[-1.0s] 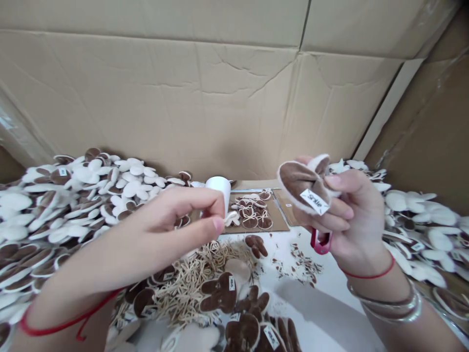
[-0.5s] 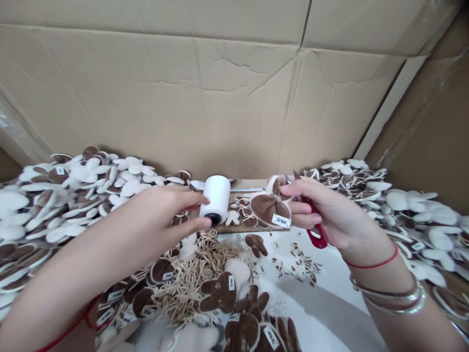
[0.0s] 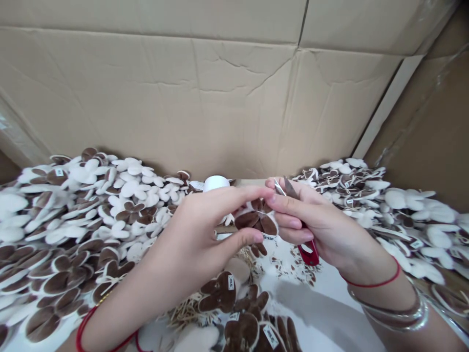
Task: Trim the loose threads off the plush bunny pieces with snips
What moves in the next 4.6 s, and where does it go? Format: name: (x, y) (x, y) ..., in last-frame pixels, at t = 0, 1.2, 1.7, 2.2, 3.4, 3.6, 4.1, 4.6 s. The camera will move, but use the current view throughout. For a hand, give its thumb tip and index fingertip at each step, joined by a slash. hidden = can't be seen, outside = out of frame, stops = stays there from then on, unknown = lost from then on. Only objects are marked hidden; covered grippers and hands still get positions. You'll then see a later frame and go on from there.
brown and white plush bunny piece: (257, 217) (246, 200) (248, 199) (246, 199) (244, 195) (245, 195) (247, 197) (247, 199)
red-handled thread snips: (301, 226) (307, 245) (305, 241) (297, 240) (304, 238) (306, 242) (301, 238) (296, 238)
left hand: (262, 230)/(277, 198) (247, 208)/(238, 216) (247, 207)/(240, 218) (246, 206)/(238, 221) (243, 204)/(235, 213) (243, 205)/(237, 212) (245, 204)/(236, 216) (246, 208)/(241, 220)
right hand: (263, 194)/(276, 200) (269, 209)/(294, 226) (264, 206)/(292, 220) (257, 204)/(287, 219) (262, 201)/(293, 231) (263, 206)/(297, 233) (260, 203)/(290, 236) (257, 204)/(270, 226)

